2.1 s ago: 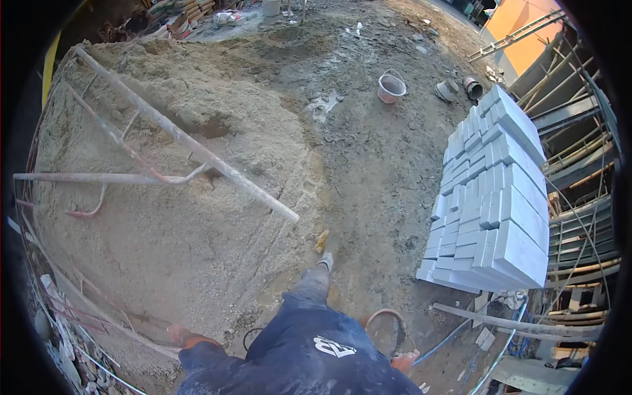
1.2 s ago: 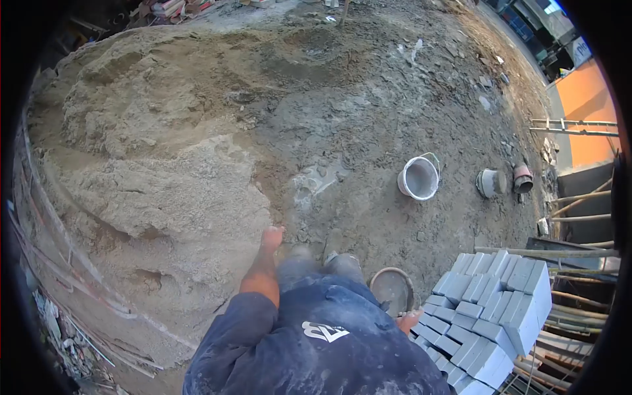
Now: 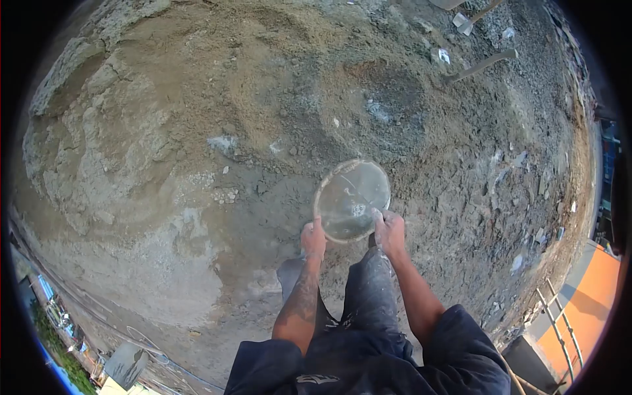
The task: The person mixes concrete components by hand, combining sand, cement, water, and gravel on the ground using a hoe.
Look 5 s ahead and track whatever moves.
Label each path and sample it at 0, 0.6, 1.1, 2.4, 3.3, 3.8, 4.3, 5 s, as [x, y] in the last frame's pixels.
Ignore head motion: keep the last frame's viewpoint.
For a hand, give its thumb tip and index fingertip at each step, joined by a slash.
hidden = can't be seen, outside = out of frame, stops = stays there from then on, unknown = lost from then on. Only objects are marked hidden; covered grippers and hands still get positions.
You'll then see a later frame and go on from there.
orange-brown bucket with wire handle: [353, 200] [374, 155] [383, 146] [368, 156] [301, 272] [230, 325] [189, 331] outside
left hand: [315, 216]/[321, 226] [343, 182]/[345, 189] [370, 161]/[367, 174] [398, 157]/[391, 165] [323, 323]/[322, 322] [334, 373]/[337, 371] [296, 386]/[296, 384] outside
right hand: [375, 212]/[379, 225] [390, 151]/[394, 165] [407, 140]/[408, 153] [425, 138]/[424, 143] [321, 234]/[330, 239] [226, 341]/[234, 337] [173, 326]/[177, 326] outside

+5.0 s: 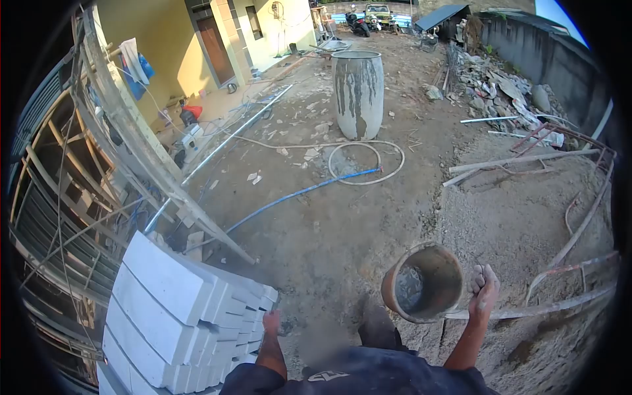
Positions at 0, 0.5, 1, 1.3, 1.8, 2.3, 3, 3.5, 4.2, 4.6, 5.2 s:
orange-brown bucket with wire handle: [424, 283] [457, 165] [408, 60] [378, 31] [359, 39] [353, 79] [360, 101] [354, 106] [355, 85] [358, 42] [363, 45]
left hand: [276, 312]/[274, 315] [326, 227]/[326, 234] [322, 154]/[323, 161] [342, 79]/[342, 81] [351, 59]/[345, 62] [354, 57]/[347, 61] [355, 52]/[349, 60] [356, 52]/[350, 59] [355, 56]/[347, 60] [351, 59]/[344, 61] [412, 173]/[418, 179]
right hand: [488, 264]/[478, 269] [482, 145]/[479, 151] [425, 43]/[425, 46] [397, 15]/[394, 17] [355, 20]/[352, 22] [350, 78]/[350, 80] [366, 105]/[368, 107] [360, 110]/[361, 111] [356, 82]/[360, 83] [353, 25]/[354, 29] [358, 9]/[351, 10]

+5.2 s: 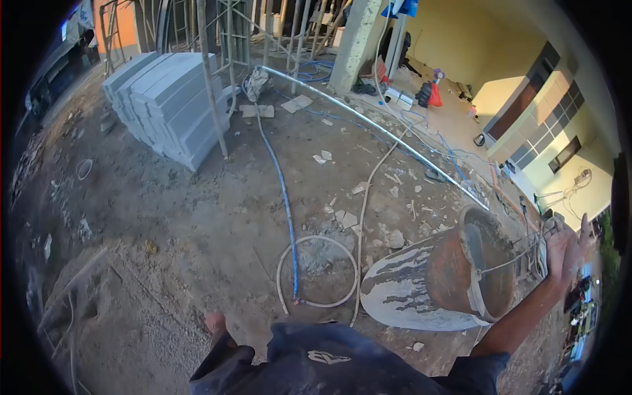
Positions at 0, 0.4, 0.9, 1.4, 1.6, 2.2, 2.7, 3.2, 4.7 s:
orange-brown bucket with wire handle: [474, 265] [339, 254] [261, 208] [202, 170] [177, 167] [117, 176] [69, 182] [63, 223] hidden
left hand: [221, 309]/[217, 315] [180, 312]/[184, 316] [152, 348]/[160, 350] [129, 252]/[136, 258] [95, 222]/[97, 227] [67, 214]/[69, 219] [63, 174]/[65, 175] [55, 212]/[58, 213] [26, 228]/[27, 233]
right hand: [574, 220]/[568, 204] [389, 213]/[385, 216] [282, 198]/[286, 194] [201, 154]/[205, 150] [172, 152]/[175, 148] [110, 165]/[111, 166] [63, 176]/[64, 175] [81, 137]/[83, 136] [44, 178]/[46, 178]

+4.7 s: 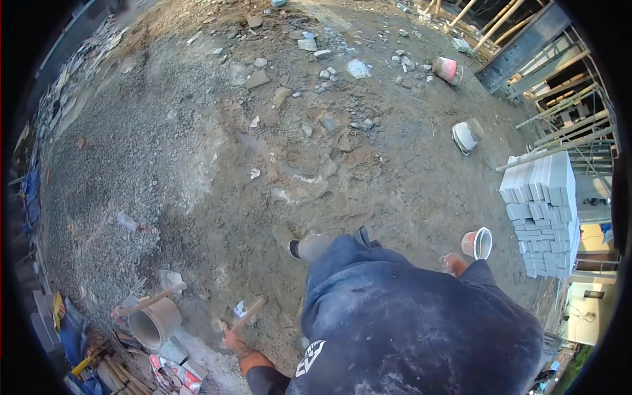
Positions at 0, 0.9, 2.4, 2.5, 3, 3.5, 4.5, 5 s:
white bucket with cement-caked base: [467, 135] [467, 135] [467, 135] [467, 135] [467, 135] [463, 138] [462, 185] [461, 122]
pink cement-stained bucket: [445, 69] [445, 69] [445, 69] [445, 69] [445, 69] [445, 69] [449, 80] [415, 117]
dark gray cement-stained bucket: [457, 75] [457, 75] [457, 75] [457, 75] [457, 75] [457, 75] [448, 81] [423, 119]
left hand: [223, 327]/[227, 334] [227, 315]/[235, 322] [386, 140]/[381, 142] [406, 120]/[401, 122] [381, 119]/[370, 121] [456, 77]/[447, 72] [446, 71]/[439, 66] [429, 116]/[420, 121]
right hand: [439, 262]/[438, 261] [392, 271]/[391, 271] [442, 187]/[440, 189] [447, 179]/[446, 181] [477, 145]/[479, 151] [473, 126]/[476, 127] [481, 162]/[483, 170] [472, 121]/[473, 129]

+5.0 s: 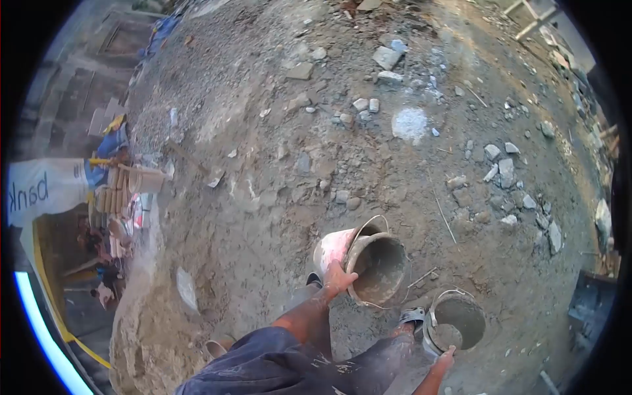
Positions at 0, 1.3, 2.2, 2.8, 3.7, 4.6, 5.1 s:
white bucket with cement-caked base: [454, 324] [195, 203] stops
pink cement-stained bucket: [340, 255] [235, 219] [199, 241] [218, 235] stops
dark gray cement-stained bucket: [374, 268] [219, 206] [206, 82] [251, 69] [201, 66] [176, 86] [164, 88]
clear plastic bag with red straw: [174, 118] [174, 118] [174, 118] [174, 118] [174, 118] [190, 116] [199, 77]
left hand: [354, 275]/[339, 265] [191, 215]/[194, 222] [171, 237]/[178, 240] [187, 147]/[190, 148] [168, 128]/[169, 132] [176, 107]/[177, 113] [161, 97]/[161, 102]
right hand: [450, 343]/[444, 348] [245, 181]/[249, 179] [199, 69]/[206, 68] [232, 41]/[244, 37] [190, 47]/[190, 51] [157, 67]/[156, 69] [156, 82]/[156, 82]

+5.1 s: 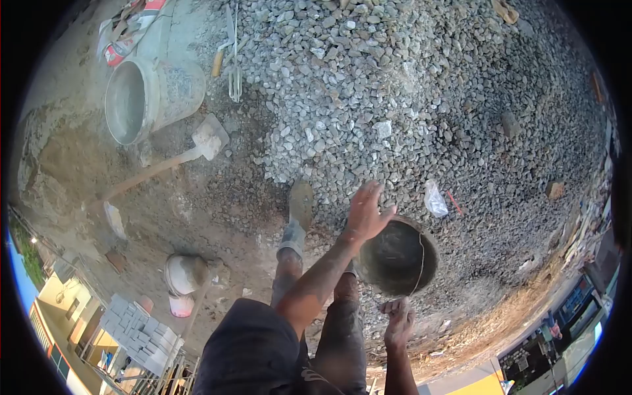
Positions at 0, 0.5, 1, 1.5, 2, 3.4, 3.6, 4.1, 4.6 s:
dark gray cement-stained bucket: [396, 257] [338, 224] [375, 196] [449, 152] [453, 136] [459, 141] stops
hoe with wooden handle: [163, 166] [163, 166] [163, 166] [163, 166] [163, 166] [163, 159] [149, 154] [486, 146] [566, 170]
dark gray stone: [510, 124] [510, 124] [510, 124] [506, 115] [513, 215] [475, 256] hidden hidden hidden
left hand: [392, 210]/[378, 189] [312, 229]/[310, 232] [388, 203]/[376, 212] [462, 138]/[454, 149] [456, 95]/[447, 104] [110, 189]/[110, 186] [72, 242]/[68, 209] unknown
right hand: [407, 300]/[394, 311] [395, 276]/[382, 281] [463, 230]/[468, 223] [508, 124]/[516, 112] [510, 212]/[521, 214] [464, 254]/[465, 256] [448, 208]/[440, 208] unknown

